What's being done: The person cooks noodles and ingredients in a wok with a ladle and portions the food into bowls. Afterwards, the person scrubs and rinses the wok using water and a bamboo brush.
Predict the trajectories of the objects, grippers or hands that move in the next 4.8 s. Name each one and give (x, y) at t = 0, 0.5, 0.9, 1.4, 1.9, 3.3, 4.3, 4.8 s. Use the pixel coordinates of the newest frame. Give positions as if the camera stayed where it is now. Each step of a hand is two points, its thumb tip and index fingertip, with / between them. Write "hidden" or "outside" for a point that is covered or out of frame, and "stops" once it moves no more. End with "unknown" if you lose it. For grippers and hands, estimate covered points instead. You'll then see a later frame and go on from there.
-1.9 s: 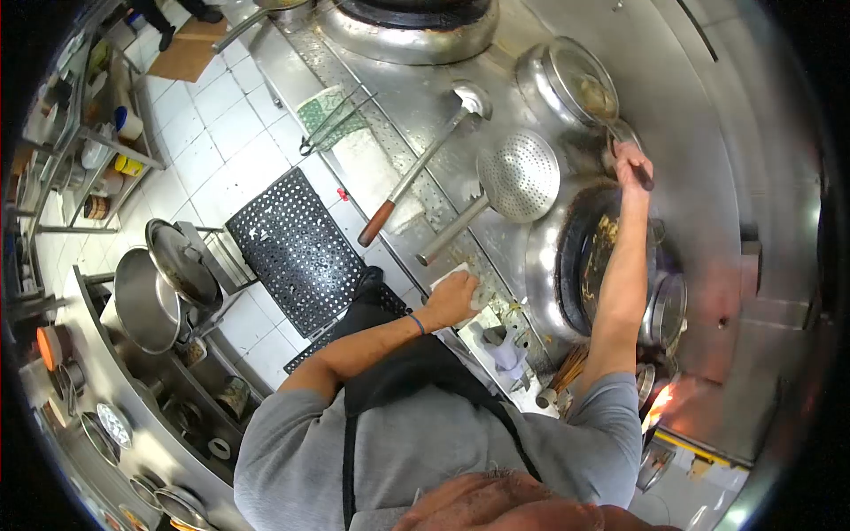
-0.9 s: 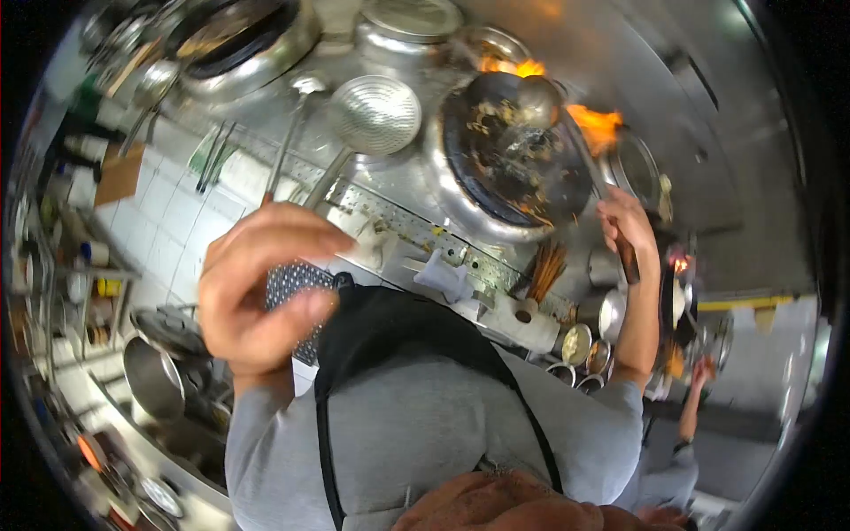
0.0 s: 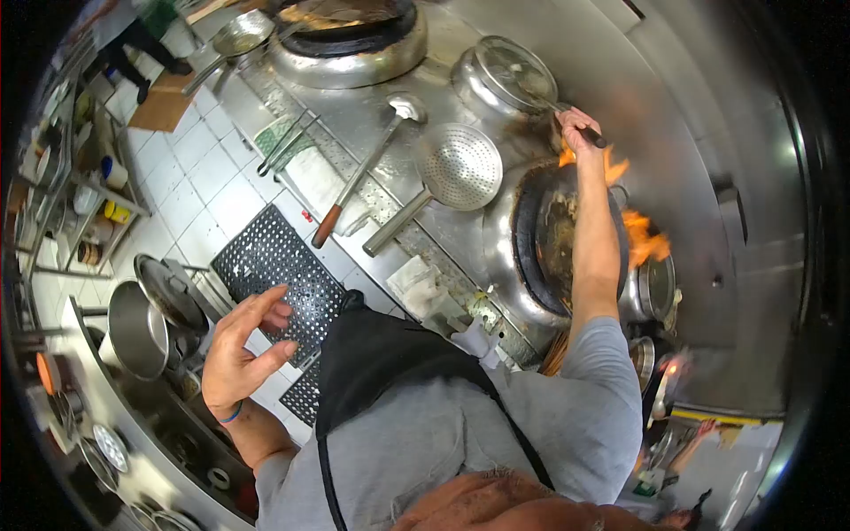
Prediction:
long steel ladle with dark handle: (558, 112) (628, 229) (583, 277) (561, 260) (547, 270) (560, 280) (547, 275) (590, 293)
bamboo wok brush: (555, 353) (555, 353) (555, 353) (590, 328) (627, 298) (616, 270) (613, 286) (615, 298)
left hand: (298, 348)/(287, 289) (530, 327)/(535, 319) (609, 297)/(609, 316) (569, 262)/(571, 269) (540, 268)/(548, 278) (544, 284)/(541, 292) (509, 288)/(505, 287) (585, 279)/(592, 292)
right hand: (573, 108)/(563, 107) (659, 254)/(629, 241) (562, 336)/(555, 333) (540, 366)/(534, 368) (608, 315)/(606, 307) (604, 301)/(621, 288) (604, 315)/(618, 301) (598, 330)/(613, 318)

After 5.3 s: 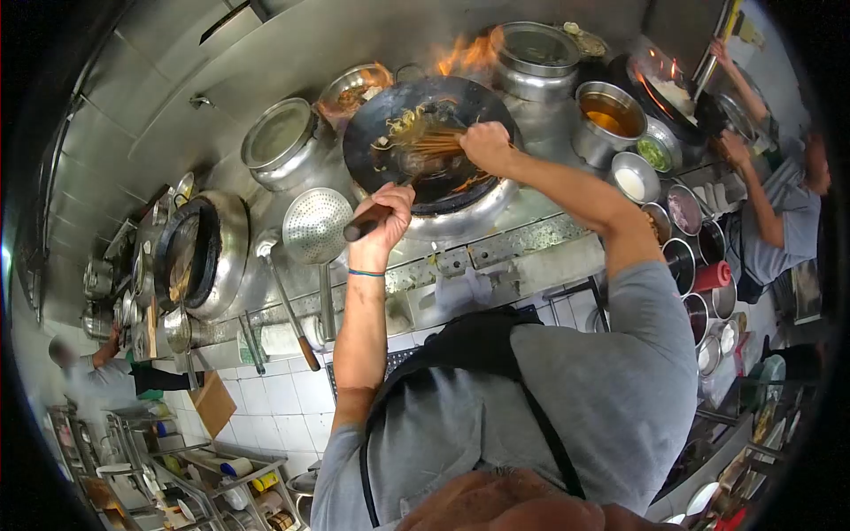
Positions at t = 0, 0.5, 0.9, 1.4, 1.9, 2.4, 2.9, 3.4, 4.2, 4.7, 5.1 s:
long steel ladle with dark handle: (402, 185) (412, 182) (408, 187) (403, 195) (484, 163) (566, 198) (556, 199) stops
bamboo wok brush: (441, 143) (441, 158) (438, 137) (446, 150) (607, 134) (567, 138) (466, 83) (410, 176) (398, 169) (396, 146) (400, 147)
wire mesh skimmer: (178, 333) (178, 333) (178, 333) (178, 333) (178, 333) (178, 333) (178, 333) (178, 333) (178, 333) (177, 333) (158, 316)
left hand: (391, 181)/(390, 188) (398, 179)/(400, 184) (392, 187)/(388, 194) (385, 203)/(391, 207) (485, 213)/(478, 202) (574, 224)/(565, 214) (461, 285)/(456, 272) (328, 325)/(331, 317) (290, 321)/(290, 315) (192, 326)/(191, 328) (171, 340)/(171, 338)
right hand: (468, 148)/(464, 139) (468, 158)/(469, 152) (474, 152)/(469, 136) (471, 162)/(471, 138) (614, 168)/(602, 164) (595, 172)/(588, 158) (501, 85)/(485, 67) (428, 175)/(423, 157) (419, 176)/(407, 157) (413, 156)/(410, 142) (416, 158)/(414, 139)

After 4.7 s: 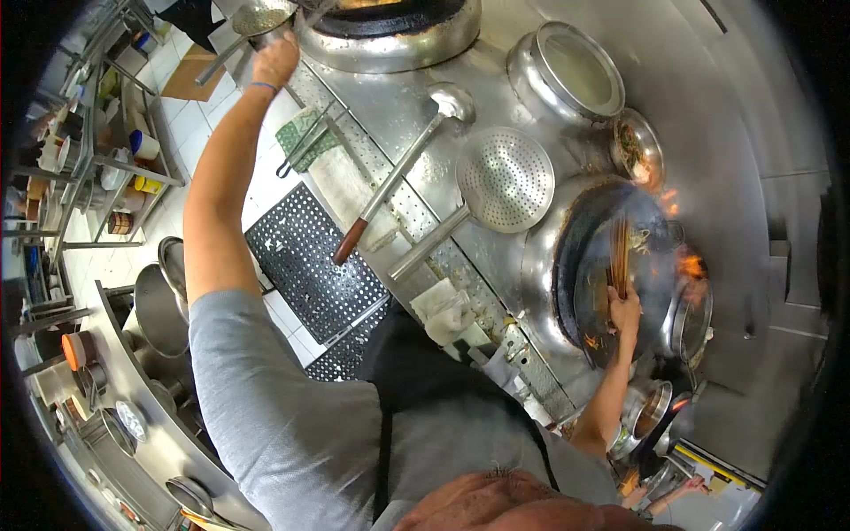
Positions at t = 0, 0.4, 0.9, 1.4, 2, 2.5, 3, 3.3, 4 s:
bamboo wok brush: (619, 262) (618, 266) (619, 261) (617, 261) (616, 263) (618, 259) (616, 267) (619, 274) (623, 284)
wire mesh skimmer: (263, 19) outside outside outside outside outside outside outside (421, 11)
left hand: (288, 42)/(284, 40) (250, 23)/(253, 21) (318, 31)/(332, 32) (331, 29)/(340, 34) (334, 12)/(331, 15) (344, 13)/(343, 13) (326, 17)/(323, 22) (347, 25)/(341, 29) (579, 422)/(590, 418)
right hand: (613, 288)/(623, 275) (611, 290)/(626, 278) (610, 289)/(624, 277) (607, 291)/(625, 279) (608, 288)/(624, 275) (609, 289)/(623, 277) (608, 289)/(622, 281) (607, 302)/(624, 285) (612, 316)/(624, 298)

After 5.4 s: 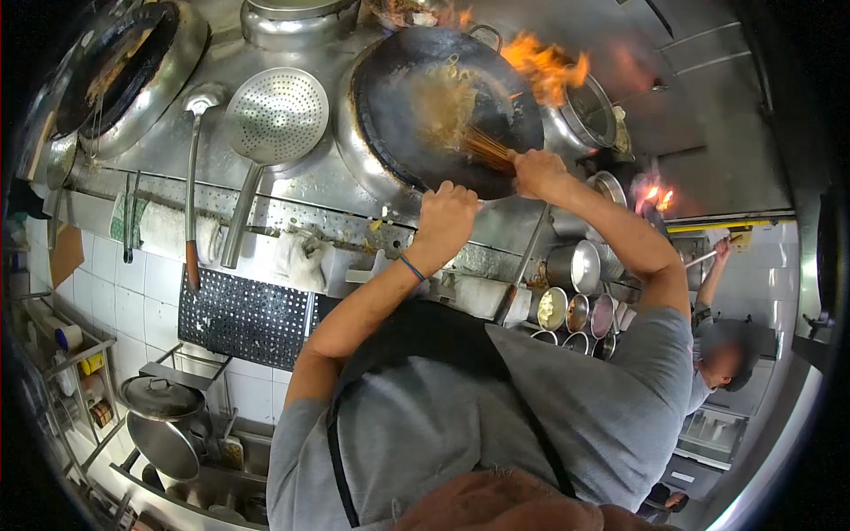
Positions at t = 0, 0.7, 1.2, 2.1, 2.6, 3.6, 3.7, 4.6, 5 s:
bamboo wok brush: (487, 149) (475, 90) (429, 105) (406, 83) (437, 81) (423, 89) (462, 80) (413, 115) (427, 146)
crumpled white cloth: (303, 259) (303, 259) (303, 259) (303, 248) (300, 248) (269, 288) (268, 285) (291, 275) (285, 269)
left hand: (478, 209)/(466, 208) (402, 239)/(400, 208) (359, 274)/(338, 245) (319, 267)/(290, 246) (309, 249)/(305, 237) (246, 266)/(289, 257) (246, 263)/(289, 258) (263, 250)/(302, 242) (268, 244)/(300, 238)
right hand: (527, 162)/(526, 151) (476, 128)/(486, 101) (449, 135)/(456, 107) (420, 120)/(427, 102) (438, 117)/(454, 95) (447, 122)/(461, 95) (453, 118)/(467, 95) (441, 152)/(443, 117) (465, 181)/(455, 140)

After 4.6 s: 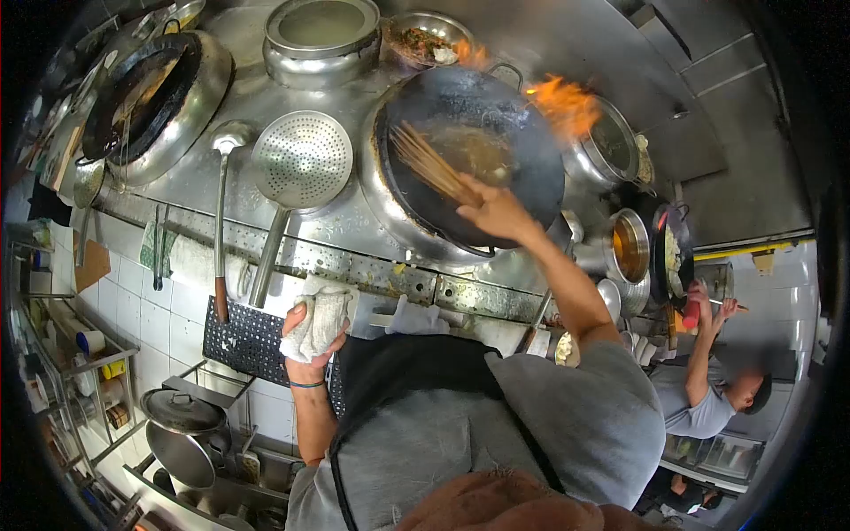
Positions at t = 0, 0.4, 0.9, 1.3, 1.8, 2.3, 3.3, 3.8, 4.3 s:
bamboo wok brush: (434, 166) (447, 200) (473, 193) (489, 208) (528, 140) (500, 130) (496, 128) (445, 146) (466, 137)
crumpled white cloth: (316, 323) (312, 318) (360, 312) (356, 300) (327, 309) (348, 303) (337, 301) (325, 307) (322, 308)
left hand: (290, 299)/(327, 293) (295, 295)/(325, 290) (356, 298)/(364, 281) (349, 293)/(353, 277) (323, 296)/(329, 276) (332, 292)/(339, 276) (328, 290)/(339, 274) (309, 293)/(325, 279) (303, 293)/(320, 279)
right hand: (461, 204)/(463, 167) (483, 235)/(474, 193) (498, 213)/(497, 180) (531, 234)/(520, 203) (538, 176)/(536, 144) (518, 173)/(514, 144) (479, 162)/(497, 141) (458, 174)/(469, 155) (465, 168)/(480, 143)

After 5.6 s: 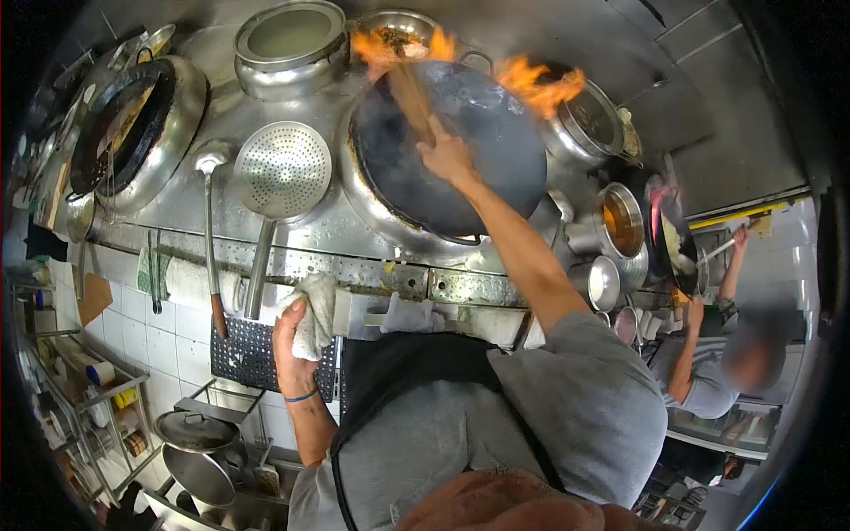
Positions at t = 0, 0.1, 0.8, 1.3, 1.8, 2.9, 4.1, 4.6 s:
bamboo wok brush: (413, 105) (400, 136) (463, 151) (527, 114) (488, 62) (502, 100) (527, 192) (438, 176)
crumpled white cloth: (312, 313) (316, 315) (369, 301) (328, 303) (256, 343) (292, 334) (433, 232) (428, 231)
left hand: (293, 303)/(310, 286) (296, 304)/(314, 287) (354, 293)/(386, 278) (302, 297)/(344, 274) (233, 351)/(277, 299) (263, 333)/(301, 313) (443, 216)/(443, 222) (436, 217)/(436, 222)
right hand: (424, 149)/(436, 120) (432, 180)/(434, 148) (475, 176)/(472, 147) (551, 150)/(547, 121) (486, 105)/(507, 76) (495, 140)/(498, 131) (543, 253)/(558, 216) (479, 206)/(473, 172)

